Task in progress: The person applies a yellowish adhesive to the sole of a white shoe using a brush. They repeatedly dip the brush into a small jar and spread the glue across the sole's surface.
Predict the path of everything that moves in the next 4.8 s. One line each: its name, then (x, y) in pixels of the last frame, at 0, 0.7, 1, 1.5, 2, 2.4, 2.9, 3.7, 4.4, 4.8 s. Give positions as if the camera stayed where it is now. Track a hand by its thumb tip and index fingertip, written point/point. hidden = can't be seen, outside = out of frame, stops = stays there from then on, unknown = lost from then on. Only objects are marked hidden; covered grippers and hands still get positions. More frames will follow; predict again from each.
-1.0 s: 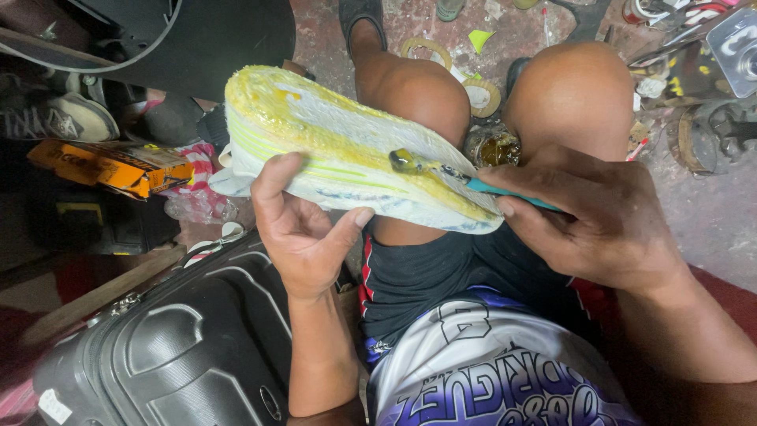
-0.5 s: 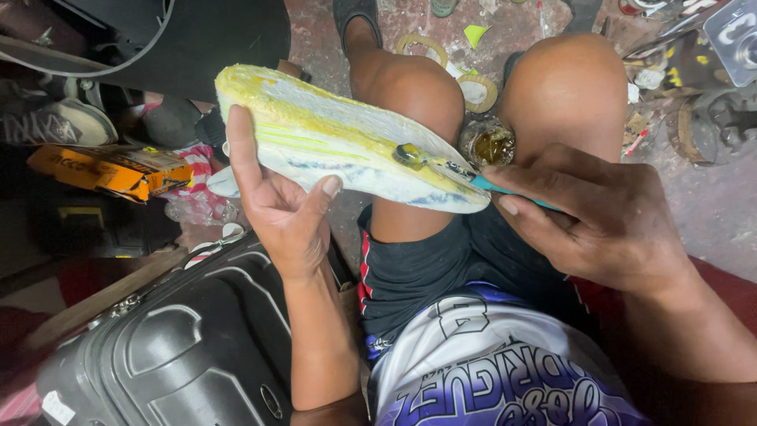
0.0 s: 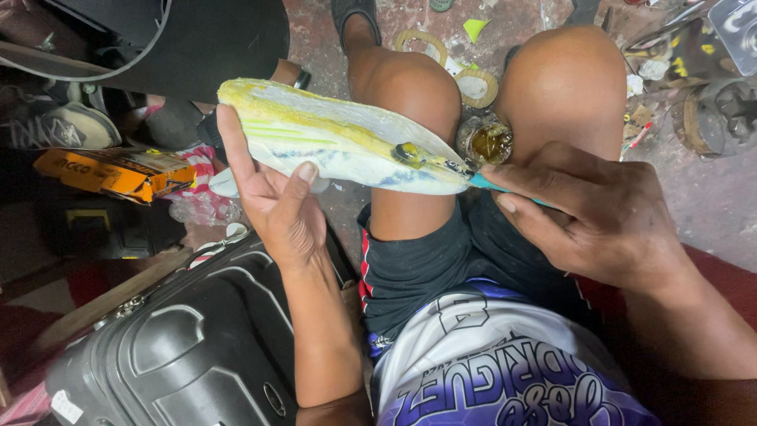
white sneaker with glue-coated sole: (337, 140) (324, 144) (321, 147) (327, 167) (313, 173) (251, 161) (294, 191) (310, 216) (332, 234) (315, 214)
teal-handled glue brush: (475, 179) (469, 186) (473, 191) (449, 211) (467, 234) (574, 164) (549, 151) (485, 270) (400, 237) (415, 277)
left hand: (315, 171)/(228, 112) (289, 171)/(214, 119) (282, 175)/(213, 124) (285, 195)/(212, 125) (267, 189)/(204, 128) (221, 204)/(201, 151) (260, 215)/(228, 164) (256, 229)/(224, 120) (279, 239)/(250, 123) (265, 224)/(233, 127)
right hand: (502, 204)/(498, 173) (502, 211)/(494, 182) (502, 217)/(495, 186) (491, 229)/(467, 206) (524, 236)/(504, 213) (610, 181)/(596, 155) (583, 159)/(570, 154) (515, 281)/(497, 251) (428, 253)/(407, 227) (446, 279)/(425, 261)

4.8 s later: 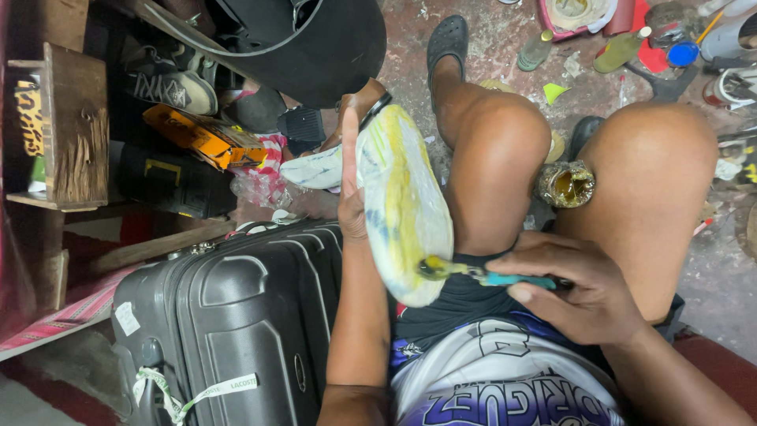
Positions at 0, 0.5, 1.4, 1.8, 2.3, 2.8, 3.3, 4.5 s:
white sneaker with glue-coated sole: (402, 201) (386, 178) (405, 203) (403, 209) (406, 207) (405, 207) (403, 204) (397, 194)
teal-handled glue brush: (487, 277) (525, 255) (543, 246) (529, 248) (516, 244) (512, 250) (506, 259) (493, 250)
left hand: (368, 195)/(351, 111) (357, 183)/(332, 125) (371, 193)/(378, 139) (374, 198)/(386, 137) (377, 199)/(387, 134) (377, 196)/(385, 136) (374, 194)/(382, 135) (367, 193)/(364, 129)
right hand: (516, 287)/(502, 264) (550, 276)/(544, 248) (560, 256)/(556, 234) (545, 257)/(539, 236) (535, 257)/(527, 233) (532, 262)/(524, 237) (535, 267)/(520, 245) (515, 271)/(507, 244)

